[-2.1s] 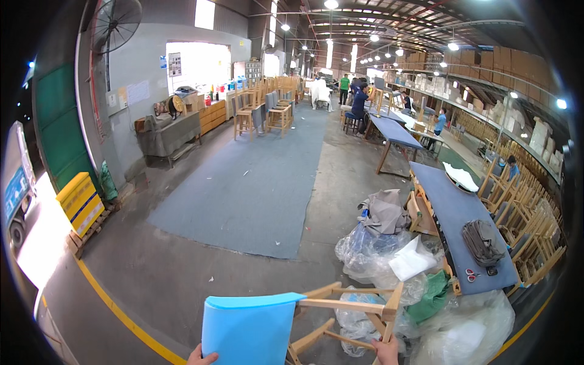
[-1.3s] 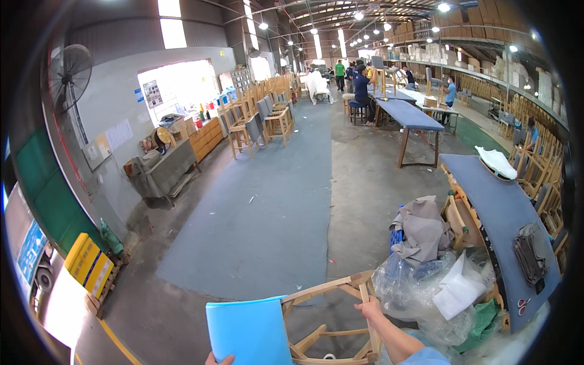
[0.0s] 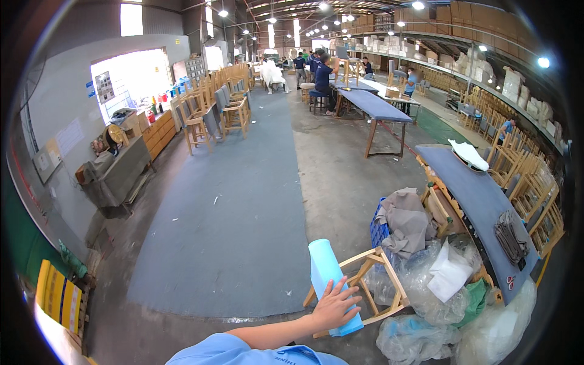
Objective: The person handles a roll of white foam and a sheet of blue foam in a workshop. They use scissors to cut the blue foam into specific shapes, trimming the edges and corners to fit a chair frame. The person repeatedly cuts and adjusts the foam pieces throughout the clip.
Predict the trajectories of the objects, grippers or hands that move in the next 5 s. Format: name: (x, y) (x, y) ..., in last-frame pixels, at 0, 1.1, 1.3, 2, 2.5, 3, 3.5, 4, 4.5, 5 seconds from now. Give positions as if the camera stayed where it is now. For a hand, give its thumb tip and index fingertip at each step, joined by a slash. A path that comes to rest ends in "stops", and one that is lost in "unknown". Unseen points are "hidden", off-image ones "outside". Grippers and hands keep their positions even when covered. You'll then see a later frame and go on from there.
wooden chair frame with blue foam backrest: (345, 290) (349, 304) (348, 310) (350, 313) (354, 310) stops
white foam padding sheet: (448, 272) (448, 272) (448, 272) (448, 272) (448, 272) (448, 272) (448, 272) (447, 272) (446, 276) (455, 314)
left hand: (356, 308)/(359, 298) (332, 258)/(339, 266) (330, 265)/(337, 272) (346, 280)/(349, 273) (334, 281)/(334, 273) (327, 284)/(324, 272) (373, 317)/(364, 310) (402, 346)/(390, 350) outside (321, 273)/(300, 263)
right hand: (369, 364)/outside (380, 347)/(367, 329) (376, 358)/(365, 338) outside outside outside (450, 305)/(449, 308) (446, 287)/(444, 290) (446, 289)/(445, 292) (444, 323)/(442, 324)

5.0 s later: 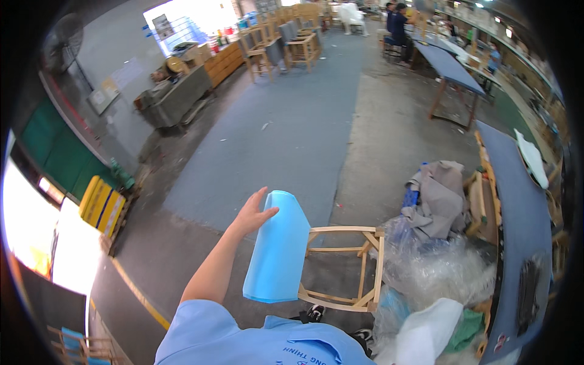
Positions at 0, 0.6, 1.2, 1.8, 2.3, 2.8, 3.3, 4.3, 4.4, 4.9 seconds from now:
wooden chair frame with blue foam backrest: (306, 260) (301, 257) (319, 270) (327, 255) stops
white foam padding sheet: (424, 336) outside outside (175, 350) (173, 280) (199, 231) (260, 226) (271, 248) (277, 251) (265, 238)
left hand: (275, 206)/(264, 190) (284, 189)/(281, 182) (304, 198)/(307, 182) (222, 331)/(218, 346) (204, 283)/(212, 296) (213, 200)/(226, 207) (306, 149)/(315, 164) (292, 197)/(293, 196) (285, 199)/(287, 192) (283, 197)/(283, 194)
right hand: (409, 338)/(408, 337) outside unknown

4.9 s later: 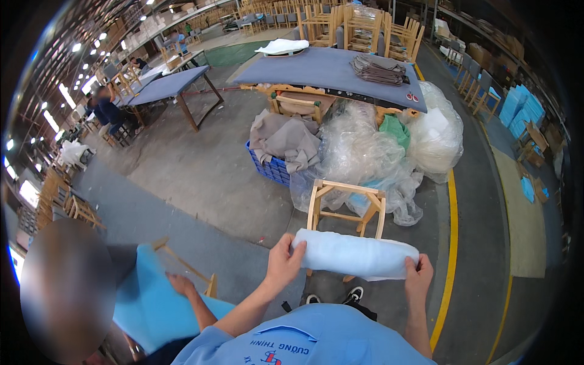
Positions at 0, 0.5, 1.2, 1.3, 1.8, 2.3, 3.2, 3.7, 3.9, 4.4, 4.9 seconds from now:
white foam padding sheet: (356, 255) (351, 258) (351, 249) (352, 246) (353, 240) (362, 235) (368, 259) (350, 280) (344, 286) (342, 286) (345, 271)
left hand: (305, 244)/(298, 247) (301, 258)/(299, 255) (302, 266)/(297, 267) (300, 266)/(295, 267) (303, 258)/(303, 255) (334, 269)/(332, 266) (307, 265)/(308, 262) (307, 262)/(306, 265) (306, 262)/(303, 267) (301, 260)/(297, 267) (318, 233)/(312, 246)
right hand: (408, 259)/(411, 262) (407, 271)/(408, 270) (376, 274)/(380, 266) (372, 276)/(378, 268) (383, 268)/(390, 268) (375, 275)/(378, 275) (380, 270)/(379, 272) (385, 273)/(379, 275) (386, 276)/(380, 279) (381, 269)/(373, 271) (379, 243)/(380, 252)

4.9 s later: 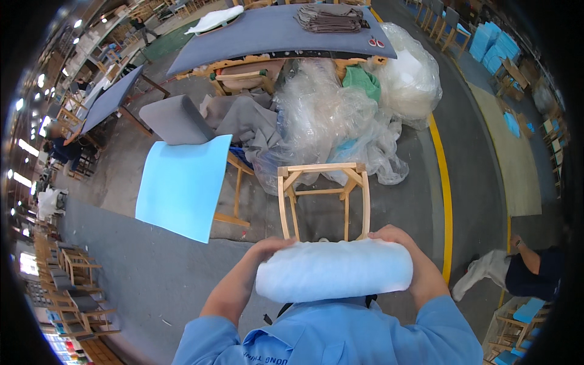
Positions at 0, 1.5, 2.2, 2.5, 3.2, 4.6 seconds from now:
white foam padding sheet: (334, 270) (336, 198) (337, 193) (355, 176) (470, 285) (337, 270)
left hand: (292, 238)/(291, 248) (266, 124)/(260, 117) (282, 140)/(283, 132) (287, 81)/(291, 43) outside (289, 243)/(286, 235)
right hand: (366, 229)/(369, 238) (385, 104)/(389, 101) (406, 115)/(409, 113) (486, 86)/(488, 82) unknown

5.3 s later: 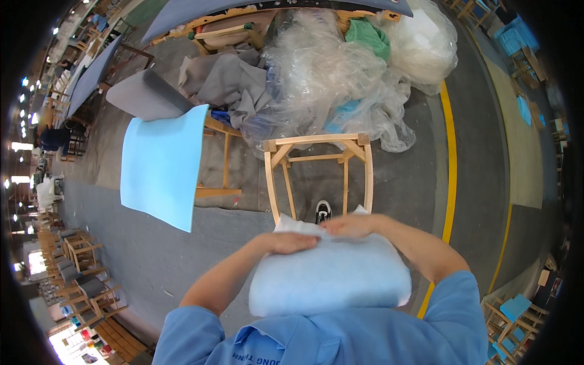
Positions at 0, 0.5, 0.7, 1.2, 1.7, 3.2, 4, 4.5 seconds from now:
white foam padding sheet: (330, 269) (329, 274) (330, 275) (325, 274) (325, 274) (347, 306) (359, 303) (360, 299)
left hand: (314, 238)/(317, 228) (299, 227)/(304, 226) (279, 233)/(287, 233) (234, 221)/(248, 220) (256, 285)/(251, 267) (384, 269)/(398, 267) (397, 262)/(404, 262) (399, 256)/(406, 254)
right hand: (332, 229)/(326, 223) (338, 226)/(333, 225) (356, 230)/(346, 229) (407, 230)/(397, 223) (355, 284)/(355, 279) (381, 293)/(391, 292) (394, 289)/(397, 287) (397, 280)/(395, 275)

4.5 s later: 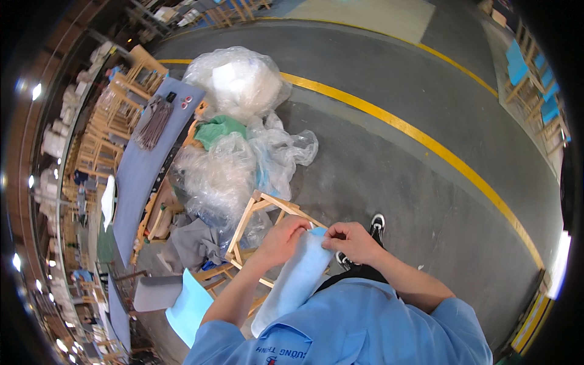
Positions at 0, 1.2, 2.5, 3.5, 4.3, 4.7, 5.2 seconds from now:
white foam padding sheet: (294, 283) (313, 275) (317, 272) (305, 287) (310, 288) (311, 288) (293, 305)
left hand: (301, 233)/(306, 225) (321, 249)/(317, 246) (324, 252)/(321, 248) (307, 244)/(311, 247) (252, 271)/(262, 271) (263, 306)/(274, 299) (328, 302)/(330, 295)
right hand: (327, 242)/(328, 240) (327, 247)/(328, 239) (332, 250)/(333, 243) (311, 237)/(319, 235) (304, 230)/(308, 233) (297, 236)/(307, 241) (264, 294)/(266, 283)

